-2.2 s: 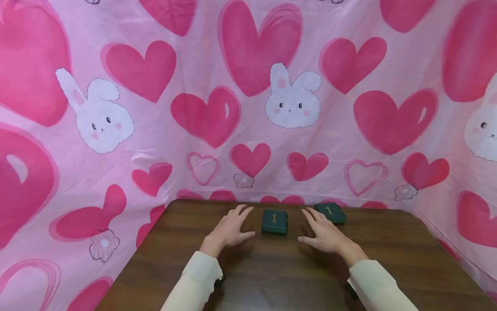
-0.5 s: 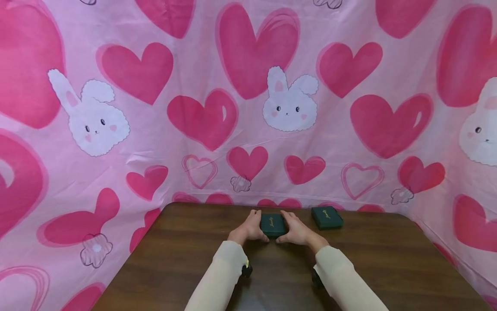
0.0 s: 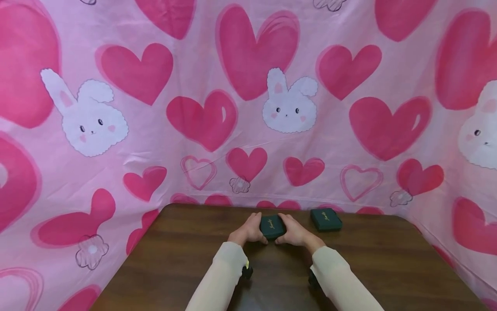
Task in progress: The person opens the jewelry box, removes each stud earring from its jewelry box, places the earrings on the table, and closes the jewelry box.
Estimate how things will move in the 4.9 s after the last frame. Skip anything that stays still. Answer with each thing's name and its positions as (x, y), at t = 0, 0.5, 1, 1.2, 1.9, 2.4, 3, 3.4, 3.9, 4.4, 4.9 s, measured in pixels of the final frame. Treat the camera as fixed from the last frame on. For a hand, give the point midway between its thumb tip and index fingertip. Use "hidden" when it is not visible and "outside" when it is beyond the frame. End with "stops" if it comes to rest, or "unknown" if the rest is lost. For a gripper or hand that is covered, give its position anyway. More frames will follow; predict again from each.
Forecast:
dark green jewelry box base: (273, 232) (273, 234) (273, 235) (273, 235) (272, 237) (272, 241) (271, 245) (272, 247) (273, 252) (276, 255) (276, 258)
dark green jewelry box lid with gold lettering: (272, 225) (272, 227) (272, 228) (272, 229) (272, 230) (272, 234) (271, 238) (272, 240) (273, 244) (275, 249) (276, 251)
left hand: (265, 229) (266, 235) (266, 235) (266, 235) (265, 237) (266, 240) (264, 242) (266, 244) (267, 250) (270, 254) (269, 256)
right hand: (277, 230) (278, 231) (278, 231) (279, 231) (279, 233) (279, 237) (279, 242) (280, 243) (282, 249) (285, 253) (286, 256)

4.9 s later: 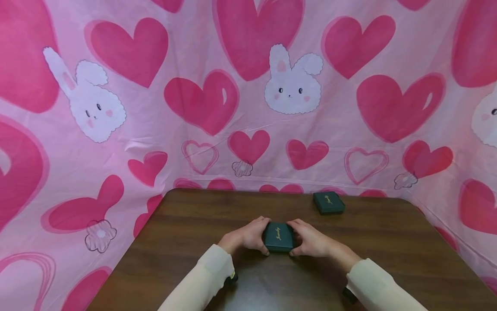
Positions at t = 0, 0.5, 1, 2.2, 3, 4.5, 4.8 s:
right hand: (288, 240) (283, 238) (276, 239) stops

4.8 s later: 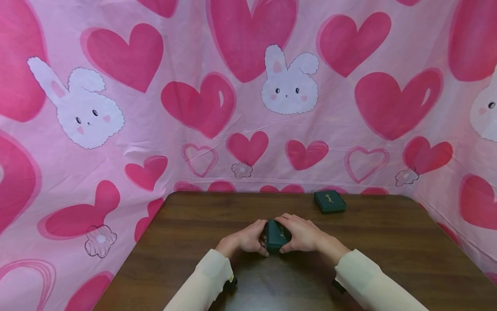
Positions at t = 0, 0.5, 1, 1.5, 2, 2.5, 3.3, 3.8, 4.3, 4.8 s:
dark green jewelry box lid with gold lettering: (279, 234) (280, 235) (281, 235) (283, 235) (285, 235) (287, 234) (292, 234) (295, 234) (297, 233) (299, 233)
right hand: (277, 238) (280, 238) (280, 239) (282, 239) (284, 238) (286, 238) (291, 238) (295, 238) (297, 237) (299, 237)

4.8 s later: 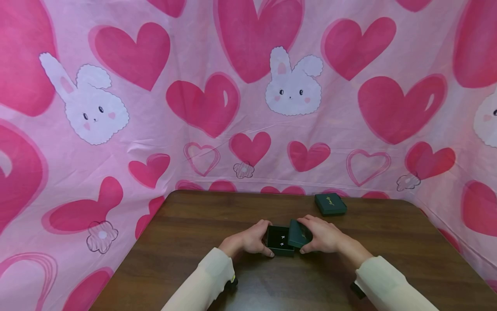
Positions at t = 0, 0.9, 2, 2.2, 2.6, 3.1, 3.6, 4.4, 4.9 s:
dark green jewelry box lid with gold lettering: (300, 234) (303, 234) (311, 231) (313, 231) (316, 231) (319, 230) (321, 231) (325, 231) (328, 230)
right hand: (299, 238) (304, 237) (312, 235) (313, 235) (316, 235) (320, 234) (322, 235) (326, 235) (330, 234)

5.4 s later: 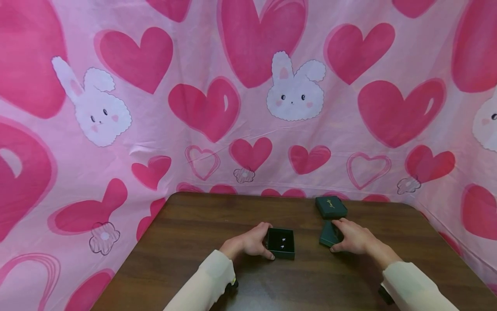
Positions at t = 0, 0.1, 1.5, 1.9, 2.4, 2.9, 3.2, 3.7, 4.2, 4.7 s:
dark green jewelry box lid with gold lettering: (332, 235) (332, 235) (335, 241) stops

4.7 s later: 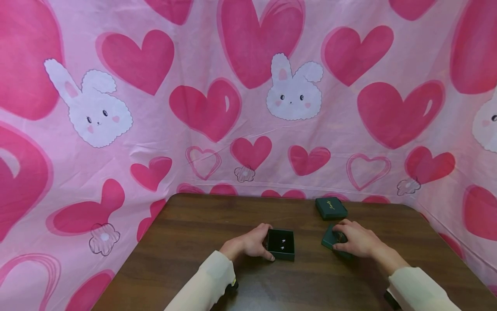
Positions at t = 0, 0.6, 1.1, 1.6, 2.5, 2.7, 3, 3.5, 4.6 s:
right hand: (334, 243) (331, 241) (324, 237) (321, 238) (315, 239) (314, 240) (312, 242) (310, 244) unknown

